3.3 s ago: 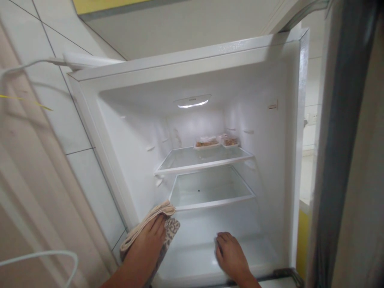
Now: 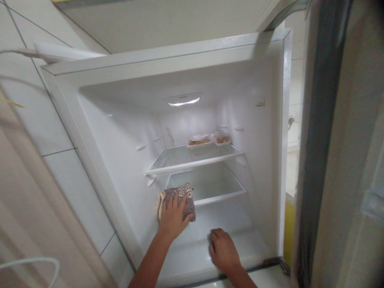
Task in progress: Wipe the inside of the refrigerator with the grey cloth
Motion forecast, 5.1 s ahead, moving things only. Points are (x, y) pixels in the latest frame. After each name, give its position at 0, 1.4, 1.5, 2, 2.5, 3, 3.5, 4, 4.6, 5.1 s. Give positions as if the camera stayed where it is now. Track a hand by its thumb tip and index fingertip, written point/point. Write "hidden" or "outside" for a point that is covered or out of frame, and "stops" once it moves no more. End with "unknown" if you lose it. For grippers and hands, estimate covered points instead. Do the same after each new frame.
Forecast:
grey patterned cloth: (176, 203) (181, 188) (179, 188) (181, 178) (223, 172) (180, 180) (197, 189) (229, 183) (178, 184) (196, 187)
left hand: (189, 212)/(185, 195) (182, 186)/(182, 182) (181, 187)/(180, 183) (193, 179)/(187, 174) (234, 177)/(229, 169) (188, 181)/(185, 174) (208, 197)/(205, 186) (243, 189)/(236, 179) (184, 187)/(183, 179) (184, 200)/(186, 192)
right hand: (213, 244)/(209, 239) (213, 244)/(208, 238) (213, 244)/(208, 239) (212, 246)/(208, 238) (212, 245)/(208, 240) (213, 245)/(209, 238) (214, 246)/(208, 238) (213, 244)/(207, 241) (223, 220)/(215, 210) (190, 193)/(191, 182)

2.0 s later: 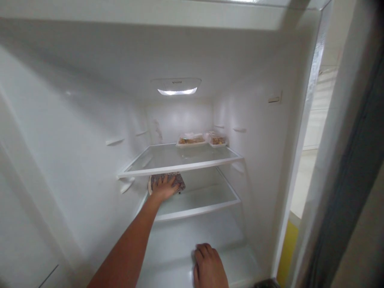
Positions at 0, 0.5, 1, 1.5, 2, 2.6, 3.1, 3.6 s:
grey patterned cloth: (166, 182) (215, 177) (165, 184) (185, 197) (221, 190) (161, 189) (183, 195) (206, 192)
left hand: (180, 183)/(174, 177) (227, 183)/(221, 174) (174, 186)/(172, 177) (196, 207)/(194, 193) (237, 199)/(229, 186) (169, 193)/(169, 183) (167, 211)/(170, 200) (156, 231)/(159, 215)
right hand: (197, 267)/(192, 256) (197, 266)/(193, 258) (198, 266)/(194, 257) (199, 267)/(193, 257) (198, 264)/(191, 260) (213, 237)/(204, 225) (175, 202)/(178, 188) (203, 198)/(197, 194)

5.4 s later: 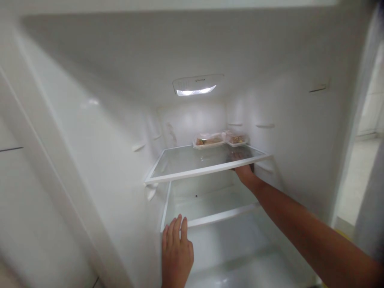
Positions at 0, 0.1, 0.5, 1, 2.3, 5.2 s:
grey patterned cloth: (241, 161) (242, 163) (257, 173) (262, 177) hidden (223, 156)
right hand: (232, 160)/(228, 156) (235, 162)/(228, 157) (250, 175)/(239, 163) (258, 183)/(246, 169) unknown

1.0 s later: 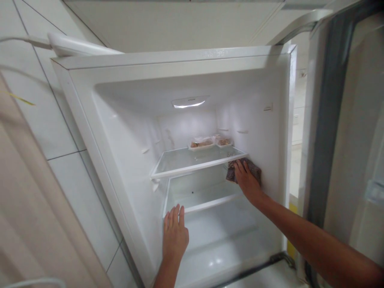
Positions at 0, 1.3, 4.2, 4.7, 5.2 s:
grey patterned cloth: (244, 172) hidden (215, 157) (189, 161) (182, 189)

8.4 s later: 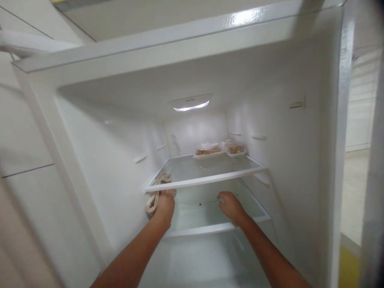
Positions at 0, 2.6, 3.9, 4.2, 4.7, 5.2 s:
grey patterned cloth: (160, 194) (151, 217) hidden (219, 171) (222, 167) (177, 175)
left hand: (170, 205)/(173, 194) (165, 231)/(170, 214) unknown
right hand: (222, 202)/(217, 198) (225, 208)/(219, 205) (237, 220)/(229, 212) (245, 217)/(235, 207) (229, 175)/(219, 166) (158, 186)/(165, 179)

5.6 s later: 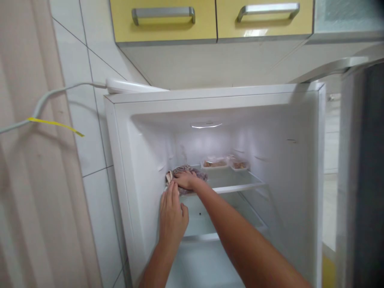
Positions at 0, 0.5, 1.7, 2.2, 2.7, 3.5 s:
grey patterned cloth: (186, 178) (187, 168) (244, 185) (189, 184) (186, 172) (244, 184)
left hand: (179, 204)/(178, 183) (181, 206)/(184, 189) (180, 208)/(183, 190) (181, 207)/(177, 185) (180, 210)/(184, 193) (180, 206)/(183, 192)
right hand: (171, 181)/(172, 177) (174, 173)/(179, 166) (230, 184)/(229, 177) (176, 187)/(177, 179) (173, 177)/(177, 171) (230, 181)/(229, 177)

